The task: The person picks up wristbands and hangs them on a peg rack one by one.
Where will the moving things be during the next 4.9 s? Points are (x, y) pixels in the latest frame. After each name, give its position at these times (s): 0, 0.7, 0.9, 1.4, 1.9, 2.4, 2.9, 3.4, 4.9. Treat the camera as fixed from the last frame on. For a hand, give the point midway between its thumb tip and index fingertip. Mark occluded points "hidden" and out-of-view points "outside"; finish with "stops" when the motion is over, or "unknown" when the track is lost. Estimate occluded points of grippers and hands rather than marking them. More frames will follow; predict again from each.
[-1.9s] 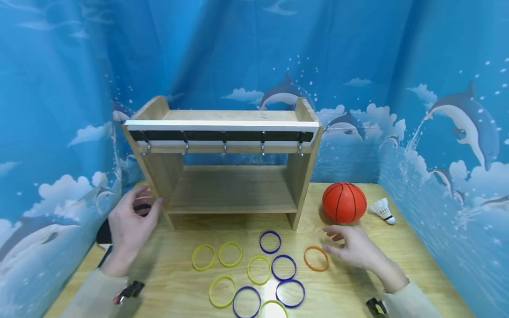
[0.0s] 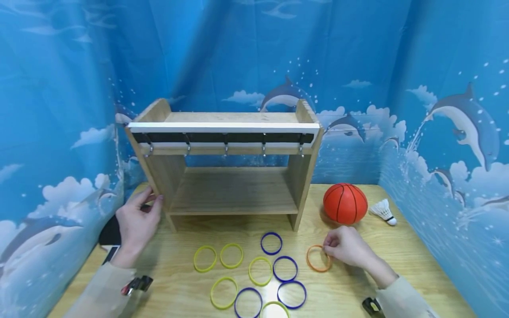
orange wristband: (319, 259) (316, 251) (310, 243) (294, 236) (270, 228) (245, 216) (220, 202) (195, 188) (153, 163)
right hand: (324, 251) (321, 244) (317, 239) (302, 233) (280, 226) (257, 216) (234, 202) (210, 190) (165, 173)

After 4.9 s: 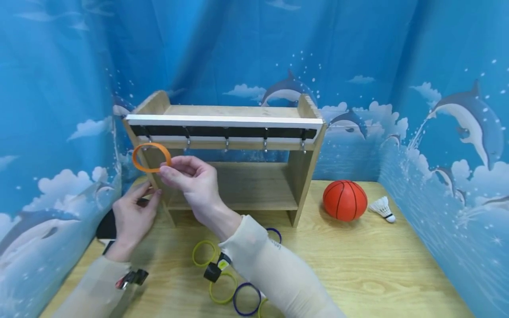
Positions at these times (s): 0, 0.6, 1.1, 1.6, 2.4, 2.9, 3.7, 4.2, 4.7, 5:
blue wristband: (291, 292) (291, 292) (291, 292) (291, 292) (291, 292) (291, 292) (291, 292) (290, 289) (292, 284) (290, 279)
right hand: (164, 168) (167, 171) (173, 173) (208, 200) (293, 261) (298, 279) (297, 283) (295, 278) (296, 274) (294, 268)

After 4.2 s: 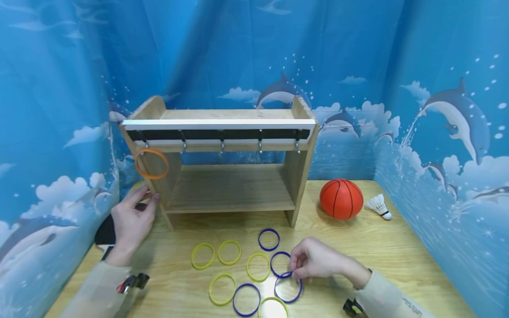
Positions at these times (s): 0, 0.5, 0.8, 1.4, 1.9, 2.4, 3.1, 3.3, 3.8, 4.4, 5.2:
blue wristband: (288, 287) (289, 282) (286, 277) (271, 259) (254, 241) (242, 227) (226, 210) (216, 205) (191, 196) (160, 176) (149, 162)
right hand: (293, 278) (294, 273) (292, 267) (277, 249) (261, 231) (251, 220) (238, 203) (231, 201) (206, 196) (175, 178) (161, 167)

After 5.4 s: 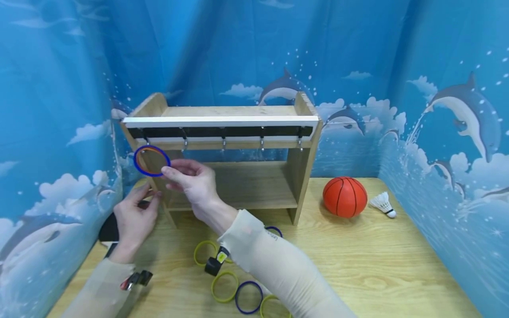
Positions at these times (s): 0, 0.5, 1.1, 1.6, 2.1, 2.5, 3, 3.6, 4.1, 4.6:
right hand: (164, 167) (167, 170) (180, 186) (233, 226) (282, 250) (284, 261) (285, 254) (285, 256) (286, 255) (287, 247)

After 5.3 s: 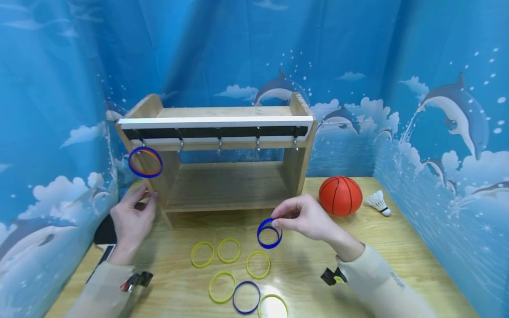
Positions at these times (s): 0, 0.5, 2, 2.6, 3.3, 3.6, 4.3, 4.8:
blue wristband: (270, 233) (249, 216) (199, 164) (189, 158) (181, 161) stops
right hand: (272, 224) (261, 208) (218, 174) (206, 169) (205, 174) (206, 179) (260, 261) (273, 290)

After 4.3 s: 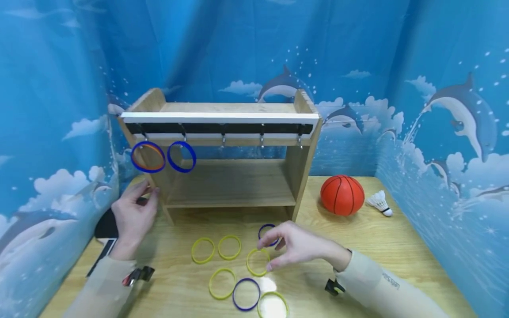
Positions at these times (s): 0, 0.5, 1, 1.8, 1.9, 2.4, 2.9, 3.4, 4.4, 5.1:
yellow wristband: (273, 306) (273, 306) (273, 307) (278, 304) (278, 303) (277, 298) (275, 280) (265, 265) (235, 214) (214, 182)
right hand: (262, 259) (274, 288) (270, 295) (274, 293) (275, 291) (276, 284) (274, 269) (266, 253) (245, 204) (228, 176)

